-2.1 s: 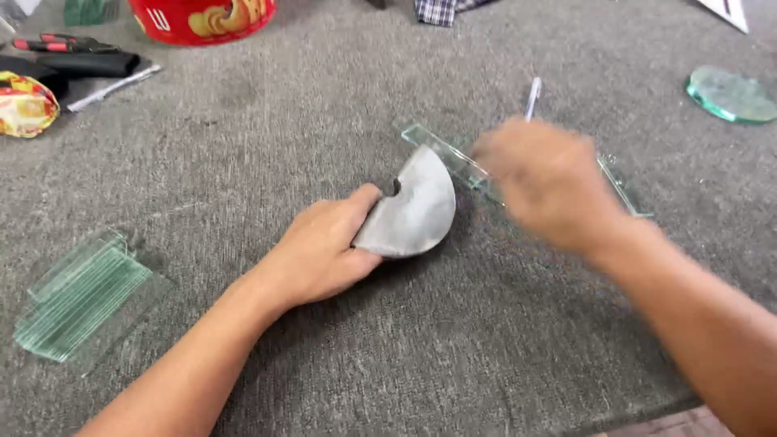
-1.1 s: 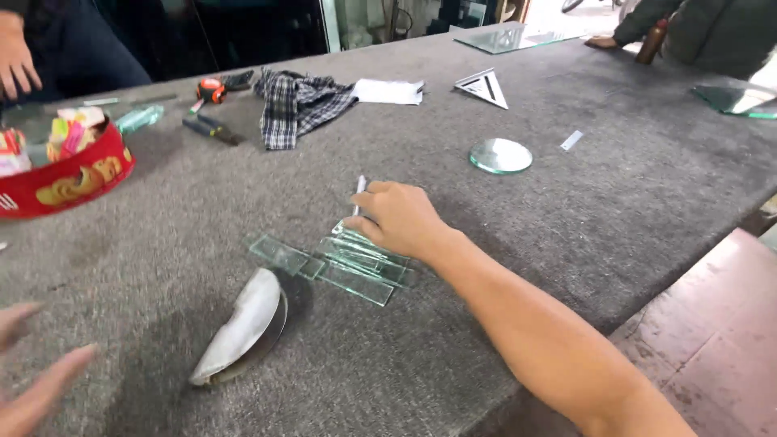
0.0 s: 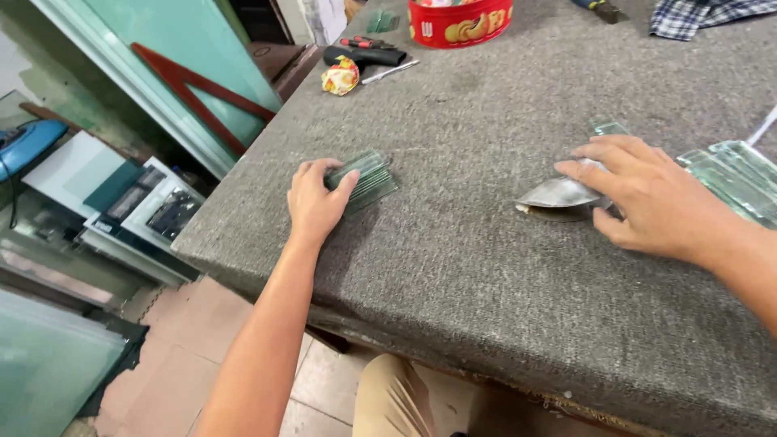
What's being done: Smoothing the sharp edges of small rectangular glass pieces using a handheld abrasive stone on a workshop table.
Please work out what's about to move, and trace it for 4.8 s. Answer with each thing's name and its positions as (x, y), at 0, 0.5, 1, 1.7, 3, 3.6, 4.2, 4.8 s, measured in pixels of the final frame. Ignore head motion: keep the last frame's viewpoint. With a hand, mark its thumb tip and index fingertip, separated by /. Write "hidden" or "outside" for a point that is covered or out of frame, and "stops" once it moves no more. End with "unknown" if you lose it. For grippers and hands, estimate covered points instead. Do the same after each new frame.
half-round grey abrasive stone: (561, 194) (544, 195) (547, 203) (587, 156) (614, 125) (579, 140) (615, 132) (589, 143)
small rectangular glass piece: (354, 168) (356, 167) (352, 167) (504, 110) (544, 160) (541, 161) (537, 162) (525, 162)
left hand: (355, 173)/(342, 167) (356, 173)/(343, 172) (345, 169)/(336, 169) (504, 115)/(503, 116) (550, 160)/(555, 169) (543, 158)/(538, 173) (543, 154)/(557, 146) (540, 160)/(541, 161)
right hand: (598, 208)/(562, 169) (567, 209)/(550, 172) (563, 219)/(545, 178) (582, 174)/(577, 129) (591, 132)/(600, 105) (582, 148)/(593, 96) (594, 138)/(604, 96) (585, 157)/(597, 104)

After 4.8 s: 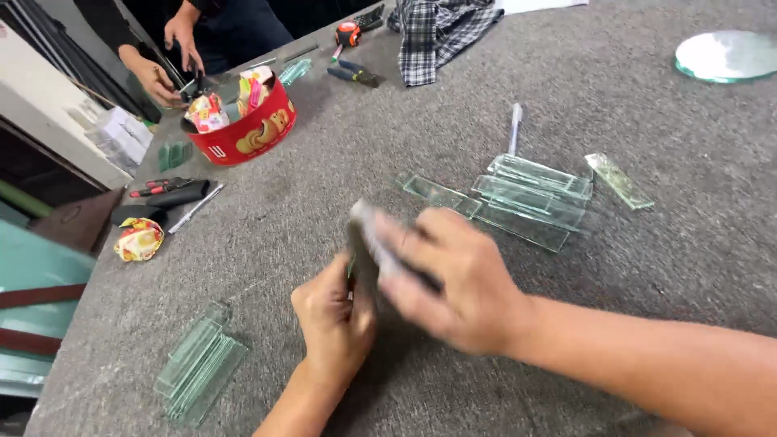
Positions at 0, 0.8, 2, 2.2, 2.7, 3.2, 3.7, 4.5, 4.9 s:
half-round grey abrasive stone: (379, 252) (384, 239) (417, 229) (451, 213) (422, 256) (383, 261) (378, 264) (421, 207) (400, 245)
small rectangular glass piece: (352, 267) (355, 256) (332, 267) (339, 252) (354, 252) hidden hidden (359, 235) (371, 260)
left hand: (363, 258)/(365, 258) (333, 262)/(355, 233) (342, 263)/(360, 256) (350, 249)/(344, 265) (357, 243)/(361, 227) (378, 268)/(375, 266) (379, 279)/(375, 273) (360, 250)/(360, 249) (354, 268)/(372, 255)
right hand: (393, 249)/(376, 195) (388, 257)/(369, 207) (414, 206)/(399, 200) (427, 180)/(422, 191) (416, 285)/(413, 242) (388, 298)/(371, 230) (388, 272)/(371, 213) (425, 210)/(408, 165) (410, 254)/(384, 206)

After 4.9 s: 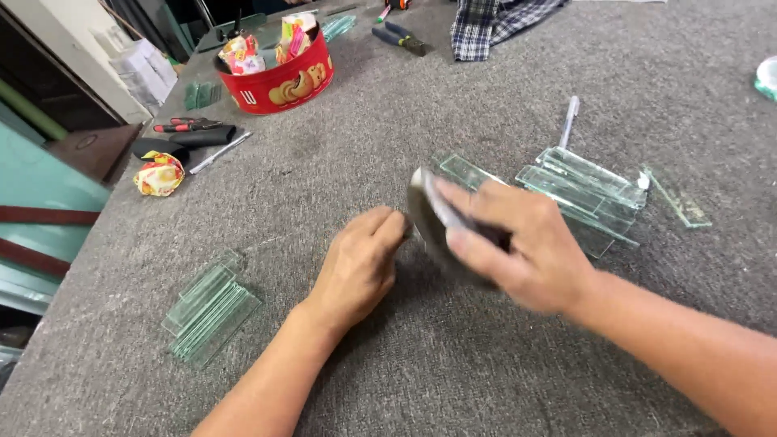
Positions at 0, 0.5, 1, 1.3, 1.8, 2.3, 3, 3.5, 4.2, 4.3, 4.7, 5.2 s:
half-round grey abrasive stone: (443, 226) (434, 250) (490, 188) (469, 194) (405, 235) (431, 196) (423, 222) (455, 184) (453, 201) (428, 221) (425, 236) (436, 235)
small rectangular glass piece: (402, 237) (404, 219) (407, 201) (378, 208) (424, 196) (399, 224) (383, 229) (405, 218) (405, 218) (401, 230) (401, 235) (401, 240)
left hand: (382, 242)/(404, 232) (376, 260)/(406, 233) (407, 219)/(400, 204) (391, 207)/(384, 223) (405, 233)/(403, 240) (412, 232)/(414, 227) (397, 225)/(406, 236) (407, 223)/(415, 224) (407, 223)/(412, 224) (405, 234)/(401, 240) (387, 244)/(407, 235) (382, 253)/(409, 228)
right hand: (454, 237)/(432, 182) (451, 243)/(422, 195) (491, 178)/(481, 144) (475, 201)/(470, 147) (411, 269)/(408, 195) (432, 223)/(432, 171) (427, 234)/(429, 164) (440, 196)/(441, 152) (453, 202)/(447, 154) (437, 234)/(427, 178) (434, 241)/(416, 193) (449, 227)/(435, 184)

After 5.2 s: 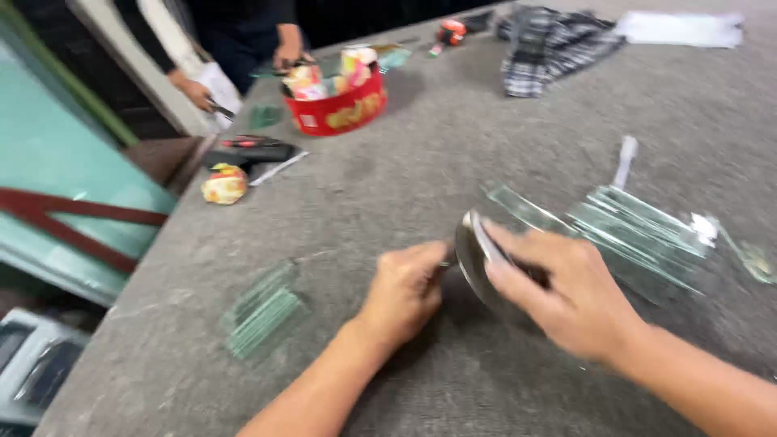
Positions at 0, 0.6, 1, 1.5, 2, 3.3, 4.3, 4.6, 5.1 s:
half-round grey abrasive stone: (483, 261) (522, 237) (497, 241) (468, 246) (476, 248) (484, 258) (450, 272) (461, 239) (487, 214)
small rectangular glass piece: (444, 263) (452, 254) (432, 246) hidden hidden (450, 264) (409, 283) (419, 281) (428, 262)
left hand: (425, 274)/(454, 252) (450, 249)/(450, 252) (442, 239)/(427, 248) (442, 264)/(442, 267) (450, 265)/(459, 261) (429, 265)/(450, 256) (429, 247)/(435, 241) (432, 261)/(442, 258) (430, 234)/(427, 264)
right hand: (497, 255)/(484, 212) (524, 215)/(514, 192) (503, 255)/(499, 198) (477, 260)/(477, 201) (485, 267)/(481, 211) (495, 253)/(479, 208) (455, 317)/(441, 252) (461, 286)/(457, 225) (490, 235)/(487, 184)

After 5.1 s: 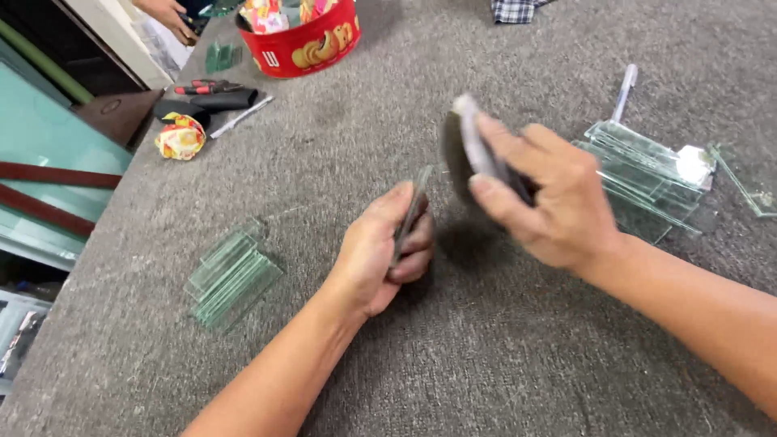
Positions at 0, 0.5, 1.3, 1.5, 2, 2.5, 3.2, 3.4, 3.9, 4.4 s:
half-round grey abrasive stone: (477, 158) (473, 169) (511, 153) (514, 161) (498, 152) (440, 269) (471, 171) (475, 200) (499, 158) (469, 232)
small rectangular glass piece: (410, 216) (434, 198) (411, 203) (421, 194) (424, 213) (411, 196) (416, 225) (403, 209) (448, 240) (393, 182)
left hand: (412, 184)/(410, 218) (448, 211)/(451, 211) (410, 175)/(455, 185) (428, 189)/(424, 198) (428, 186)/(424, 204) (410, 178)/(423, 196) (417, 180)/(421, 208) (402, 172)/(406, 200) (445, 196)/(440, 225) (390, 173)/(383, 187)
right hand: (480, 182)/(477, 123) (477, 200)/(473, 135) (516, 166)/(516, 106) (517, 178)/(516, 114) (497, 170)/(499, 114) (460, 322)/(432, 238) (475, 196)/(473, 137) (501, 246)/(482, 167) (509, 165)/(505, 114) (471, 265)/(460, 195)

